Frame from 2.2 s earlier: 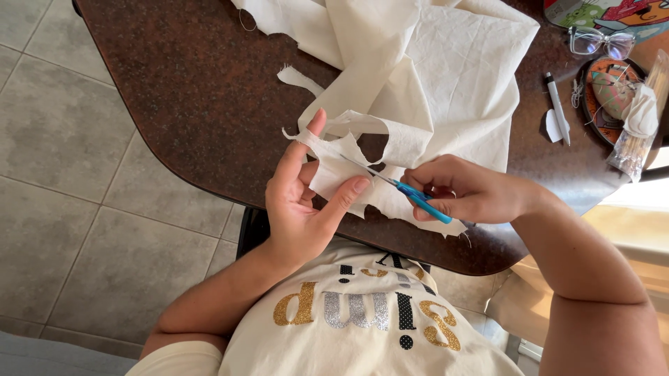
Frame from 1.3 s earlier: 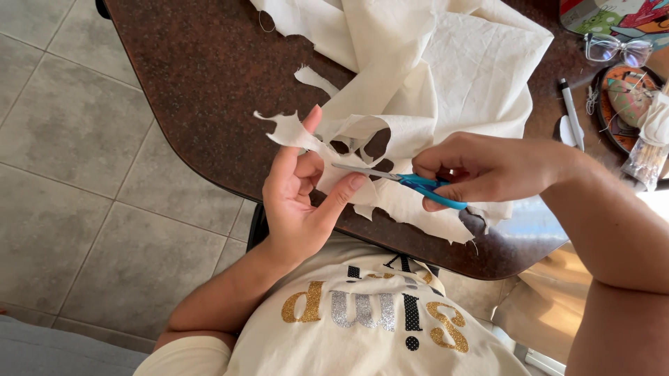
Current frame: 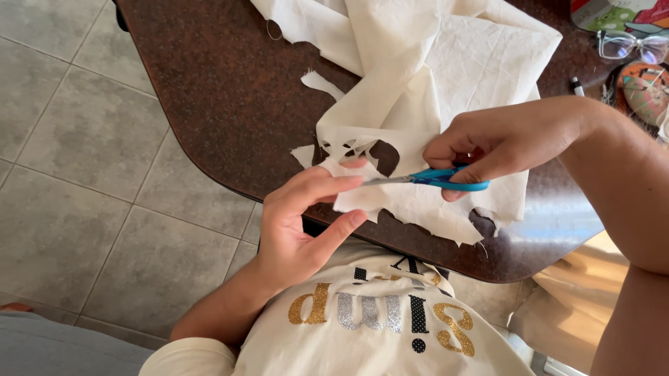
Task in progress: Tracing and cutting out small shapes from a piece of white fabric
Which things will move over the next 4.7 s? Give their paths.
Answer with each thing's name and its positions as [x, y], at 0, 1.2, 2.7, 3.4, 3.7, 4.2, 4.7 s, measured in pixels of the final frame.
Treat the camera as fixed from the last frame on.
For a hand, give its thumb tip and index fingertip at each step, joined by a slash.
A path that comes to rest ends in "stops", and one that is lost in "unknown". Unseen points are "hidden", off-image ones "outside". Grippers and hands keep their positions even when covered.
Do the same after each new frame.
large white fabric sheet: [434, 99] [432, 101] [438, 96] [418, 99] [438, 111] [464, 106] [473, 97]
blue-handled scissors: [423, 178] [413, 184] [439, 180] [563, 192] [525, 209] [472, 233] [558, 218]
small white fabric petal: [361, 200] [368, 208] [374, 211] hidden hidden hidden hidden
left hand: [362, 212]/[359, 185] [366, 202]/[359, 175] [368, 198]/[354, 158] [337, 195]/[317, 160] [330, 135]/[319, 107] [358, 164]/[352, 176] [325, 204]/[309, 191]
right hand: [447, 192]/[474, 186] [436, 194]/[464, 191] [456, 201]/[458, 205] [590, 183]/[538, 157] [626, 150]/[605, 145] [483, 250]/[474, 236] [547, 226]/[553, 225]

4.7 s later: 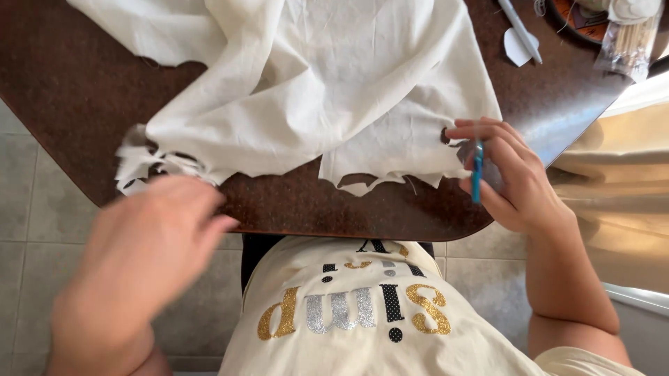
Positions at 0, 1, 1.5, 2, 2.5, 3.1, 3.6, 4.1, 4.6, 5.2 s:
large white fabric sheet: [314, 73] [305, 47] [292, 65] [277, 74] stops
blue-handled scissors: [478, 162] [448, 104] [466, 107] [469, 66] [458, 69] stops
white pen with black end: [520, 27] [520, 27] [520, 27] [520, 27] [513, 25] [556, 48] [379, 114] [363, 125] [349, 95] [338, 110]
petal-shaped lined paper template: [520, 47] [520, 47] [520, 47] [520, 47] [520, 47] [510, 52] [318, 138] [319, 142] [318, 142] [314, 146]
left hand: [227, 223]/[207, 216] [331, 167]/[343, 107] [347, 160]/[358, 136] [340, 172]/[355, 109] [341, 171]/[356, 107] [316, 185]/[331, 103] [274, 156]/[284, 146] [310, 170]/[327, 156] [317, 182]/[325, 160] [312, 200]/[331, 164]
right hand: [460, 177]/[472, 171] [439, 117]/[414, 101] [455, 128]/[482, 126] [476, 77]/[490, 81] [515, 65]/[536, 66] [529, 50]/[543, 35] [339, 127]/[351, 111] [329, 131]/[342, 118] [324, 128]/[328, 125] [325, 132]/[323, 131]

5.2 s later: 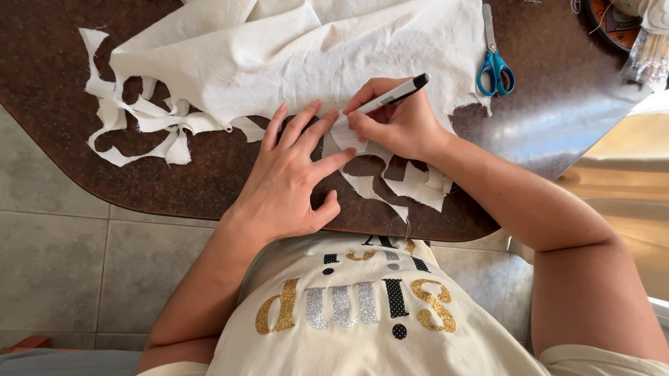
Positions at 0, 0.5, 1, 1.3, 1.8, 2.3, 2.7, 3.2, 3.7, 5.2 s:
white pen with black end: [387, 97] [389, 102] [395, 105] [400, 108] [395, 88] [395, 89] [415, 84] [436, 85] [448, 90] [449, 135]
left hand: [333, 193]/[357, 154] [333, 195]/[356, 157] [328, 186]/[342, 132] [326, 186]/[342, 134] [335, 192]/[348, 139] [342, 191]/[352, 136] [353, 188]/[362, 126] [357, 186]/[366, 126] [355, 184]/[368, 124] [318, 147]/[322, 129]
right hand: [349, 116]/[347, 114] [358, 123]/[352, 126] [358, 126]/[353, 129] [364, 133]/[357, 137] [354, 103]/[352, 103] [357, 100]/[354, 101] [364, 95]/[364, 97] [375, 95]/[373, 98] [387, 100]/[382, 102] [362, 121]/[359, 103]

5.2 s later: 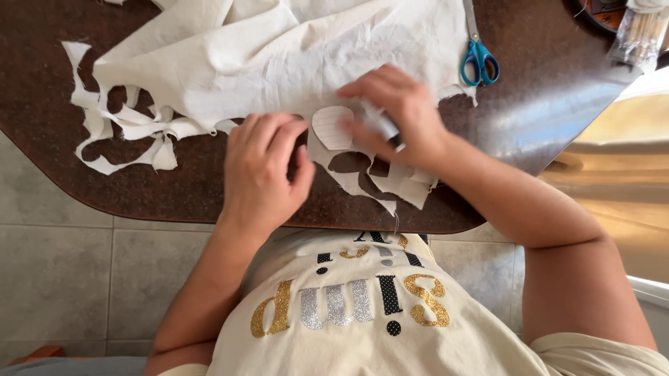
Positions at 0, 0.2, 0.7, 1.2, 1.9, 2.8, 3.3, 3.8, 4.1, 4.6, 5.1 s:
large white fabric sheet: [280, 46] [280, 46] [280, 46] [285, 36] outside [307, 31] [307, 32] [306, 36] [310, 35] [310, 41] [309, 44]
blue-handled scissors: [476, 48] [476, 48] [476, 48] [476, 45] [469, 223] [423, 185] [419, 189] stops
white pen with black end: [383, 123] [371, 126] [578, 49] [543, 54] stops
petal-shaped lined paper template: [332, 127] [336, 135] [533, 56] [542, 51] stops
left hand: [301, 146]/[304, 128] [316, 161]/[302, 142] [328, 154]/[309, 140] [338, 126]/[322, 70] [430, 107]/[464, 45] [424, 140]/[439, 76] [426, 143]/[436, 72] [422, 150]/[434, 82] [425, 161]/[441, 95] [417, 163]/[438, 98] [419, 163]/[432, 99]
right hand: [342, 118]/[339, 100] [333, 142]/[336, 104] [540, 54]/[559, 32] [470, 65]/[496, 64] [485, 265]/[438, 247] [421, 216]/[399, 217] [414, 220]/[403, 222] stops

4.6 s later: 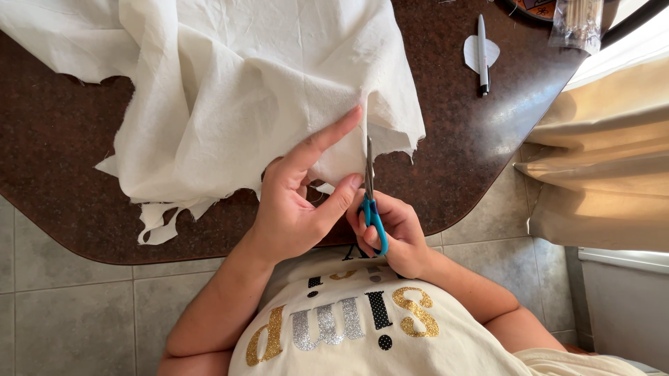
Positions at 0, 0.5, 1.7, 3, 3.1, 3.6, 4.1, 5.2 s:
large white fabric sheet: [254, 86] [253, 89] [250, 100] [240, 111] [241, 111] [237, 117] [237, 122] [238, 122]
blue-handled scissors: [370, 202] [370, 202] [368, 205] [363, 212] [362, 210] [371, 219] [372, 218] [366, 216]
left hand: [356, 176]/[357, 117] [358, 175]/[351, 119] [341, 195]/[347, 130] [321, 196]/[310, 122] [320, 198]/[312, 124] [304, 211]/[309, 125] [298, 221]/[313, 138] [303, 227]/[316, 152]
right hand: [368, 231]/[368, 233] [369, 232]/[366, 231] [364, 236]/[365, 235] [360, 248]/[365, 243] [359, 247]/[364, 242] [368, 254]/[382, 245] [372, 253]/[389, 242] [365, 254]/[385, 240]

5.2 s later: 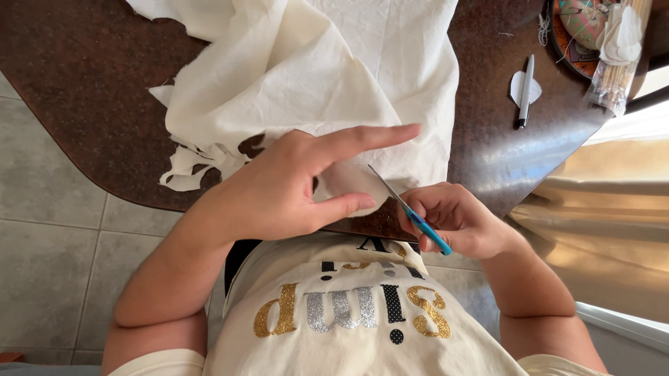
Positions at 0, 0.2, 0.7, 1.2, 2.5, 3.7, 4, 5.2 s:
large white fabric sheet: [329, 89] [325, 86] [312, 93] [316, 93] [274, 91] [258, 74] [273, 72] [271, 82]
blue-handled scissors: [410, 212] [398, 213] [388, 214] [387, 211] [368, 204] [370, 174] [368, 179] [346, 180]
left hand: [368, 205]/[411, 135] [367, 185]/[378, 156] [356, 195]/[366, 154] [358, 205]/[379, 166] [324, 209]/[336, 169] [307, 218]/[257, 154] [299, 198]/[247, 165] [288, 217]/[214, 179]
right hand: [420, 245]/[430, 238] [405, 245]/[413, 239] [396, 247]/[408, 240] [398, 244]/[411, 232] [381, 236]/[406, 218] [387, 206]/[408, 196] [387, 212]/[401, 201] [371, 223]/[364, 202]

